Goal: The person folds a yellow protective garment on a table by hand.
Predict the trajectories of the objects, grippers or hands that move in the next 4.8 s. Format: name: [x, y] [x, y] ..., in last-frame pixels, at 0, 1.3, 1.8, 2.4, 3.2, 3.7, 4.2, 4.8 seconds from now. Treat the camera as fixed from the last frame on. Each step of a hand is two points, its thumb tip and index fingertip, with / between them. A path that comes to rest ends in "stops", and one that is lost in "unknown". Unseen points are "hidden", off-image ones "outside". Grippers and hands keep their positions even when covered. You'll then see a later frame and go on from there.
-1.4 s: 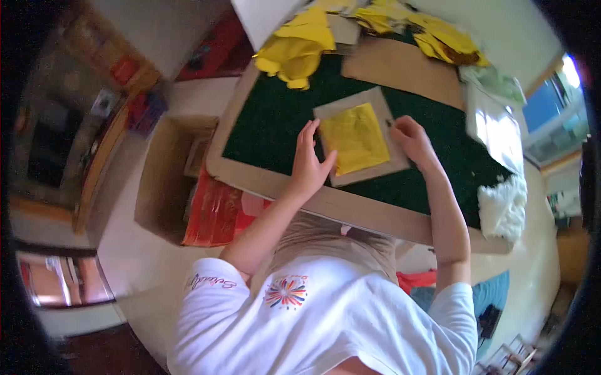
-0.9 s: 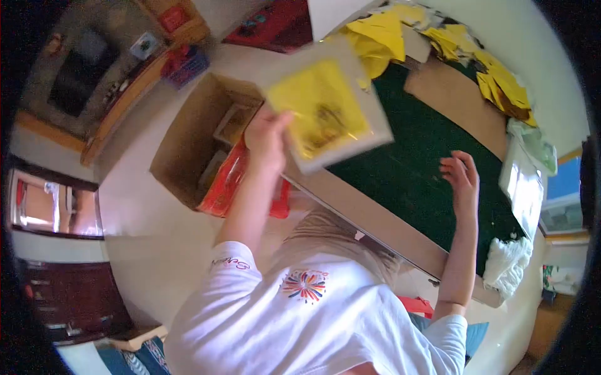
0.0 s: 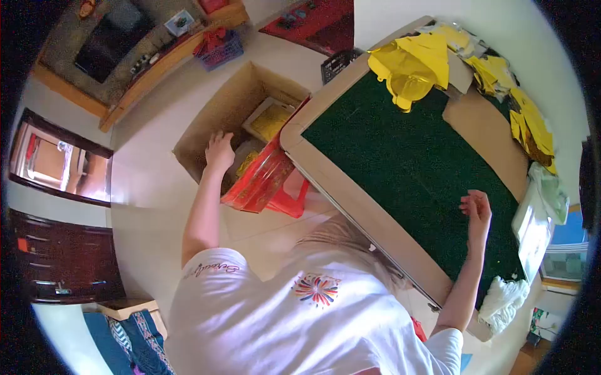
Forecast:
stack of gold foil balloons: [410, 66] [433, 59] [456, 64] [443, 68] [435, 67] [430, 65] [462, 79] [458, 82]
gold foil letter A balloon: hidden hidden hidden hidden hidden hidden [422, 59] [427, 166]
left hand: [224, 148]/[225, 133] [426, 50]/[420, 39] [472, 97]/[467, 76] [410, 62]/[425, 57] [430, 86]/[417, 74] [430, 104]/[423, 96] [410, 87]/[410, 87] [418, 213]/[423, 210]
right hand: [471, 197]/[468, 191] [469, 198]/[467, 193] [470, 198]/[468, 193] [471, 200]/[469, 194] [472, 197]/[469, 193] [454, 88]/[459, 95] [485, 96]/[484, 96] [498, 94]/[499, 96]

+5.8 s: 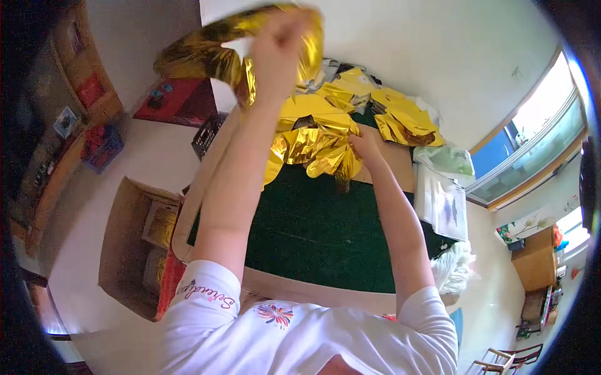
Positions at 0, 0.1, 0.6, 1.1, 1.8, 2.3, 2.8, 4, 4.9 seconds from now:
stack of gold foil balloons: [312, 133] [320, 136] [315, 126] [313, 135] [320, 145] [313, 129] [314, 132] [314, 132] [308, 125]
gold foil letter A balloon: hidden hidden hidden hidden [303, 121] [300, 202] [288, 226] [377, 229] [377, 229]
gold foil letter A balloon: [239, 49] [255, 87] [271, 138] [263, 138] [138, 136] [71, 184] [143, 171] [275, 195] hidden
left hand: [303, 29]/[297, 23] [325, 96]/[322, 90] [333, 137]/[332, 135] [317, 124]/[311, 123] [65, 219]/[73, 197] [41, 253]/[35, 241] [67, 197]/[70, 176] [309, 178]/[309, 166] [279, 122]/[270, 121]
right hand: [348, 135]/[347, 127] [348, 135]/[346, 126] [332, 132]/[335, 132] [331, 132]/[332, 126] [349, 125]/[351, 117] [348, 126]/[354, 123] [328, 263]/[312, 233] [360, 175]/[363, 159] [317, 100]/[323, 84]

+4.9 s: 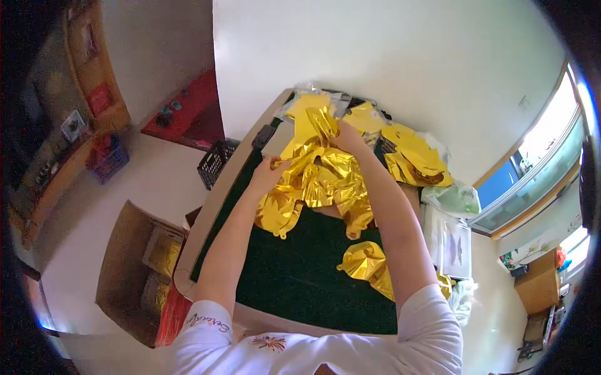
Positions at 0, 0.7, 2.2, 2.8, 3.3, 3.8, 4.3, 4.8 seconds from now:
stack of gold foil balloons: [319, 169] [316, 176] [289, 204] [283, 177] [278, 168] stops
gold foil letter A balloon: [377, 268] [377, 268] [377, 268] [377, 268] [377, 268] [377, 268] [367, 272] [386, 281]
left hand: [290, 164]/[280, 160] [279, 179]/[271, 180] [275, 168]/[283, 173] [260, 158]/[247, 141] [283, 178]/[278, 165] [345, 246]/[352, 230] [328, 272]/[336, 256] [355, 261]/[358, 257]
right hand: [328, 141]/[335, 123] [370, 172]/[373, 163] [311, 192]/[313, 178] [299, 156]/[300, 149] [300, 160]/[299, 143] outside [468, 303]/[468, 296] [433, 256]/[433, 248]

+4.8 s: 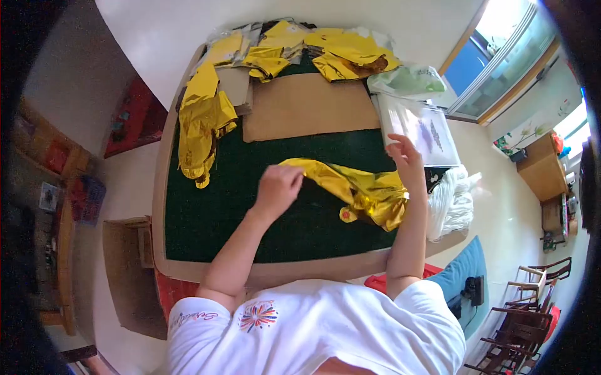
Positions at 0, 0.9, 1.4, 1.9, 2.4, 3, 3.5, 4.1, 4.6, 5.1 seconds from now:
gold foil letter A balloon: [357, 189] [345, 179] [334, 188] [312, 188] [298, 173] [288, 159] stops
gold foil letter F balloon: hidden hidden hidden hidden [350, 51] [350, 51] [341, 52] [283, 197] [269, 197] [311, 218]
left hand: [299, 177]/[301, 172] [375, 301]/[375, 290] [300, 219]/[303, 190] [294, 195]/[293, 171] [296, 192]/[293, 168] [288, 181]/[280, 156] [278, 177]/[271, 158] [283, 181]/[283, 163] [255, 168]/[258, 149] [278, 176]/[312, 191]
right hand: [392, 145]/[390, 136] [363, 148]/[363, 140] [382, 140]/[383, 137] [360, 154]/[364, 132] [341, 172]/[339, 153] [359, 102]/[361, 84] [370, 30]/[366, 28] [262, 246]/[250, 234] [324, 183]/[318, 154] [380, 166]/[356, 144]

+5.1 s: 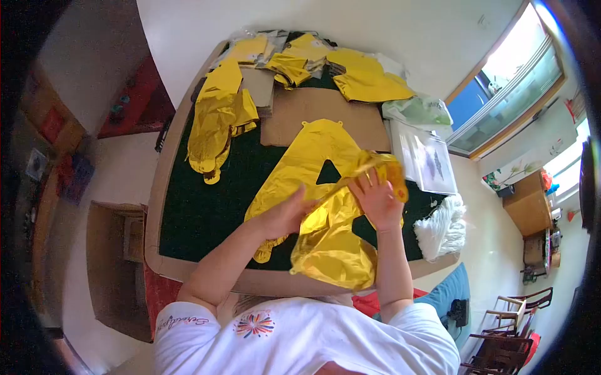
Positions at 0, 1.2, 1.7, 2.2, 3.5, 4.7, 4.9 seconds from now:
gold foil letter A balloon: [310, 169] [310, 169] [310, 169] [310, 169] [310, 169] [295, 185] [309, 182]
gold foil letter F balloon: [343, 225] [407, 266] [324, 209] [319, 207] [338, 179] [329, 176] [347, 175]
left hand: [304, 182]/[330, 201] [295, 185]/[295, 175] [307, 201]/[302, 183] [309, 192]/[302, 178] [303, 191]/[298, 175] [295, 194]/[293, 170] [295, 193]/[292, 170]
right hand: [402, 184]/[384, 161] [439, 244]/[450, 201] [361, 216]/[351, 217] [349, 181]/[348, 180] [345, 181]/[338, 166] [347, 171]/[349, 169] [365, 165]/[368, 163]

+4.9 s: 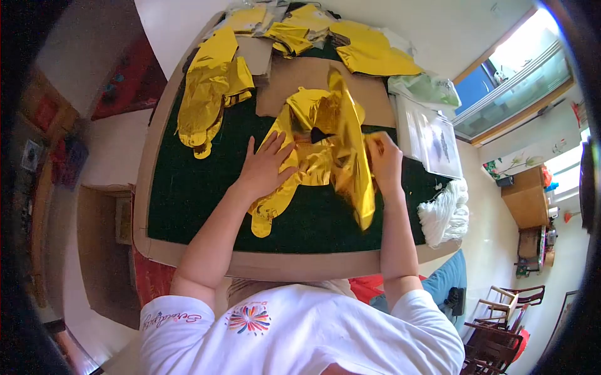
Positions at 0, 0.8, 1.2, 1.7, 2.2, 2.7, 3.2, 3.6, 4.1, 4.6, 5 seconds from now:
gold foil letter A balloon: [310, 155] [292, 130] stops
gold foil letter F balloon: [350, 150] [336, 150] [324, 155] stops
left hand: [293, 169]/[290, 143] [312, 177]/[310, 163] [300, 172]/[288, 149] [296, 162]/[289, 137] unknown
right hand: [371, 140]/[373, 138] [368, 146]/[367, 123] [362, 142]/[361, 127] [372, 155]/[378, 141] [325, 159]/[325, 137] [359, 141]/[362, 119] [363, 160]/[370, 137] [359, 137]/[363, 115] [331, 116]/[333, 98] [300, 62]/[302, 51] [294, 47]/[293, 55]

